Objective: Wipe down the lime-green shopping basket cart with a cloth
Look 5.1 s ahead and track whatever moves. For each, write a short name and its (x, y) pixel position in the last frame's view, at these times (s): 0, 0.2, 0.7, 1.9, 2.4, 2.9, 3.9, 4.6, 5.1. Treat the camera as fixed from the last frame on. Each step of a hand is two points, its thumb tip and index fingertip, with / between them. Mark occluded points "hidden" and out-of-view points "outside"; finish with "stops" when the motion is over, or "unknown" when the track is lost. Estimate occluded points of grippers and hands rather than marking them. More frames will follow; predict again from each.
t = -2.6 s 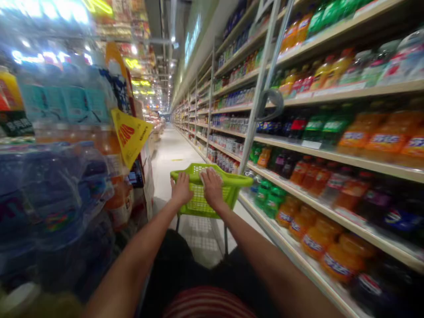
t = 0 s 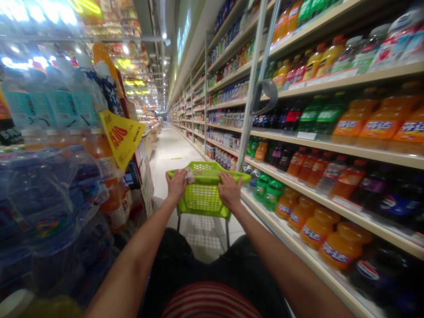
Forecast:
small white cloth: (189, 177) (186, 176) (195, 177) (211, 179) (217, 179) (208, 178) (199, 178) (223, 177) (226, 178)
left hand: (185, 179)/(188, 172) (181, 180)/(185, 173) (188, 181)/(193, 175) (206, 183)/(212, 177) (211, 183)/(217, 177) (204, 181)/(208, 173) (191, 188)/(190, 173) stops
right hand: (220, 183)/(218, 174) (221, 184)/(218, 174) (221, 185)/(219, 175) (224, 185)/(221, 176) (223, 183)/(221, 175) (222, 181)/(219, 172) (202, 183)/(198, 176) (225, 184)/(220, 176) (227, 184)/(223, 176)

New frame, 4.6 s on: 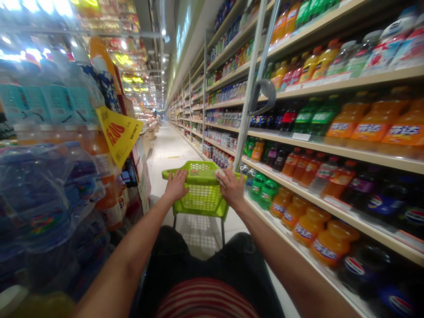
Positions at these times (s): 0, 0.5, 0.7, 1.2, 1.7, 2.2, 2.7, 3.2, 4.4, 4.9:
small white cloth: (219, 176) (222, 176) (233, 175) (218, 177) (221, 176) (221, 176) (217, 172) (212, 172) (212, 177) (212, 177)
left hand: (187, 188)/(188, 171) (186, 186)/(187, 171) (187, 185)/(186, 171) (188, 180)/(187, 171) (187, 179)/(188, 172) (191, 179)/(190, 172) (184, 180)/(182, 170) (185, 179)/(185, 171) (209, 177)/(210, 170) (209, 180)/(210, 169)
right hand: (221, 182)/(217, 175) (223, 183)/(220, 175) (234, 179)/(231, 173) (219, 182)/(216, 174) (221, 181)/(219, 173) (222, 180)/(220, 172) (217, 177)/(215, 169) (212, 177)/(209, 169) (194, 239)/(167, 253) unknown

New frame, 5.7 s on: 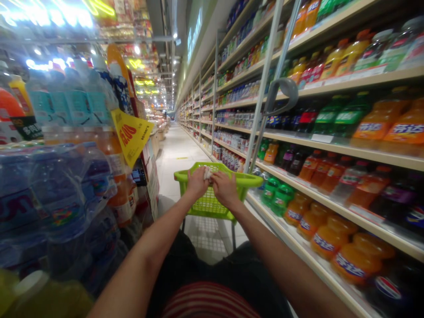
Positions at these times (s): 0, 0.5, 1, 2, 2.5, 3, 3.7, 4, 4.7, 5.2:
small white cloth: (207, 174) (198, 174) (200, 175) (185, 173) (186, 173) (200, 176) (189, 172) (208, 176) (214, 167) (216, 172)
left hand: (204, 179)/(206, 167) (196, 177)/(199, 168) (196, 182)/(203, 173) (181, 177)/(185, 170) (183, 180)/(188, 172) (195, 182)/(201, 175) (187, 176)/(190, 170) (201, 181)/(207, 174) (215, 183)/(212, 161) (205, 179)/(203, 172)
right hand: (216, 182)/(210, 177) (215, 181)/(211, 167) (223, 182)/(221, 173) (225, 182)/(223, 175) (227, 182)/(225, 174) (228, 181)/(227, 173) (227, 180)/(225, 172) (214, 179)/(211, 171) (212, 171)/(213, 162) (219, 176)/(219, 169)

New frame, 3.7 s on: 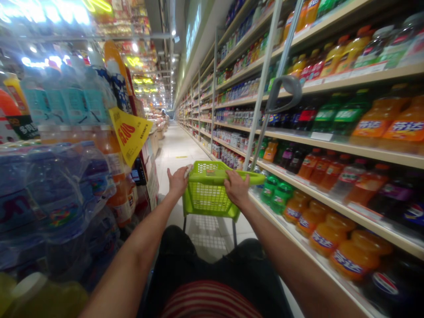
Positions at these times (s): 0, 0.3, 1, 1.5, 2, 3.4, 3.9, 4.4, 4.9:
small white cloth: (189, 170) (207, 175) (213, 166) (216, 171) (260, 168) (227, 172) (225, 171) (231, 174) (221, 172)
left hand: (186, 175)/(189, 168) (201, 180)/(207, 173) (215, 181)/(212, 159) (204, 177)/(203, 170) (205, 173)/(200, 168) (200, 178)/(199, 171) stops
right hand: (227, 179)/(225, 171) (214, 178)/(211, 169) (212, 169)/(213, 161) (219, 174)/(218, 168) (257, 174)/(257, 169) (228, 175)/(224, 169) (228, 178)/(225, 170) (232, 180)/(233, 171) (219, 179)/(220, 167)

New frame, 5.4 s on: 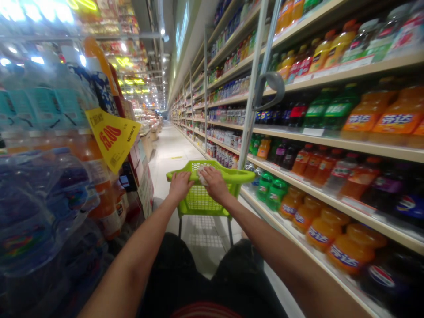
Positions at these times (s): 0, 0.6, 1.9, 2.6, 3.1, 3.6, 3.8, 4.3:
small white cloth: (202, 175) (202, 177) (221, 175) (233, 178) (230, 178) (223, 177) (237, 177) (222, 178)
left hand: (193, 181)/(192, 173) (191, 183)/(188, 173) (192, 182)/(188, 173) (190, 181)/(188, 172) (189, 181)/(187, 172) (190, 181)/(187, 172) (186, 181)/(183, 171) (182, 180)/(181, 173)
right hand: (204, 181)/(199, 173) (206, 182)/(200, 173) (225, 183)/(218, 176) (235, 181)/(231, 173) (231, 183)/(226, 175) (226, 183)/(220, 173) (238, 181)/(233, 171) (224, 182)/(219, 173)

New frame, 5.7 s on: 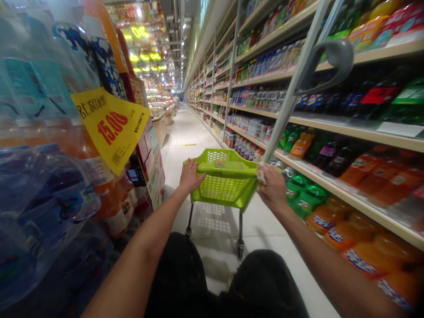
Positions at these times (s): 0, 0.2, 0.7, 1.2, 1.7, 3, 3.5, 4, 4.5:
small white cloth: (261, 175) (232, 172) (229, 168) (235, 164) (220, 160) (196, 158) (190, 159) (201, 162) (198, 160)
lime-green shopping basket cart: (222, 180) (223, 179) (221, 176) (220, 175) (223, 174) (223, 171) (221, 171) (220, 165) (218, 168)
left hand: (204, 174)/(198, 164) (205, 173)/(199, 163) (203, 175)/(200, 163) (207, 179)/(206, 166) (224, 169)/(225, 156) (192, 166)/(197, 160) (187, 166)/(192, 160) (196, 170)/(201, 164) (194, 168)/(199, 162)
right hand: (259, 177)/(256, 167) (233, 174)/(228, 165) (230, 171)/(225, 163) (236, 171)/(231, 160) (218, 172)/(217, 157) (234, 177)/(229, 165) (232, 178)/(228, 163) (230, 177)/(228, 162) (227, 178)/(226, 162)

